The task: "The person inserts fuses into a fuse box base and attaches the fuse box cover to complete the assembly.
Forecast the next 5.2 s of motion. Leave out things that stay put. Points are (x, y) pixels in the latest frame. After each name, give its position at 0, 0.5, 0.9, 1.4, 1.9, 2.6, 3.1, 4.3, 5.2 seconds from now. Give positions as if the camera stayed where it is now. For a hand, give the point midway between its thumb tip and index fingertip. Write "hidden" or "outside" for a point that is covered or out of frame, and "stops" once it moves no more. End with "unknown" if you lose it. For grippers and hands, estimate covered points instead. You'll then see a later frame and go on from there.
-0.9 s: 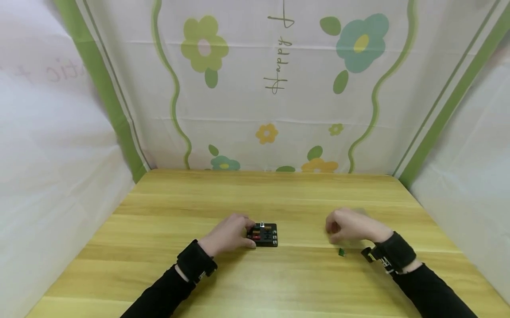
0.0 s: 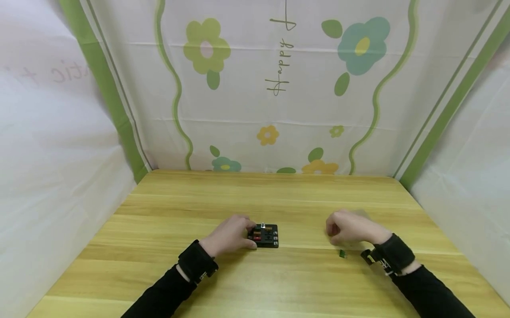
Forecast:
right hand: (333, 241) (333, 242) (334, 245) (335, 244) (336, 242) (329, 234) (325, 230) (319, 225) (314, 226)

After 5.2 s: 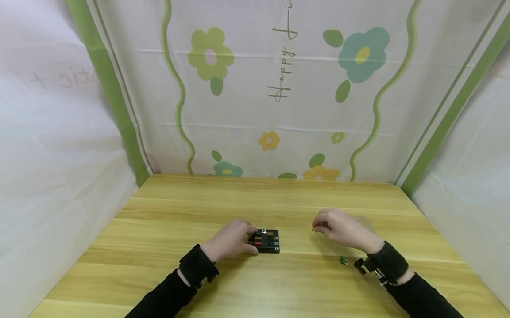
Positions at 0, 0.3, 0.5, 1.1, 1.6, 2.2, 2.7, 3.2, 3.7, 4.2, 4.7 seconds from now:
orange blade fuse: (313, 231) (309, 231) (305, 232) (296, 233) (287, 234) (278, 236) (271, 236) (269, 237) stops
right hand: (315, 231) (310, 231) (307, 232) (297, 234) (288, 236) (278, 239) (272, 238) (269, 239) (268, 238) (268, 240) (266, 242)

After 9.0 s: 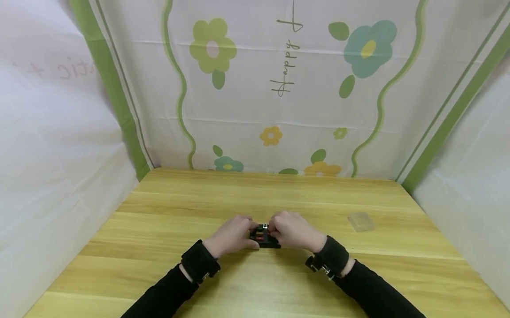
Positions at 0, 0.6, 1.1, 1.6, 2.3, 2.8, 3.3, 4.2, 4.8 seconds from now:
right hand: (274, 238) (275, 237) (275, 237) (278, 237) (322, 234) (344, 254) (347, 258) (344, 259) (342, 252)

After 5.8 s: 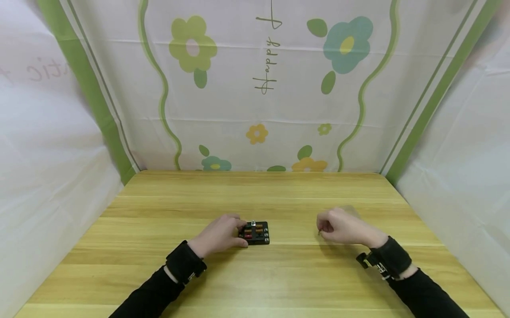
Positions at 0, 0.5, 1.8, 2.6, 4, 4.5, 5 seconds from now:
green blade fuse: (320, 232) (314, 229) (287, 229) (268, 227) (257, 233) hidden hidden
right hand: (322, 234) (316, 230) (288, 230) (267, 232) (257, 237) stops

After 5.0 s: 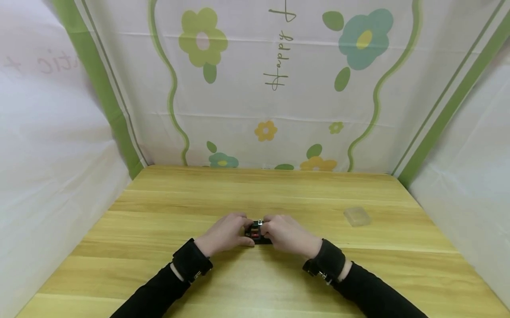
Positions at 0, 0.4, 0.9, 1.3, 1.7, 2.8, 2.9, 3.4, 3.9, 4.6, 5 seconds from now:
right hand: (265, 239) (266, 239) (267, 239) (270, 239) (265, 239) (264, 239) (265, 239) (267, 239) (266, 239) (299, 218) (326, 211)

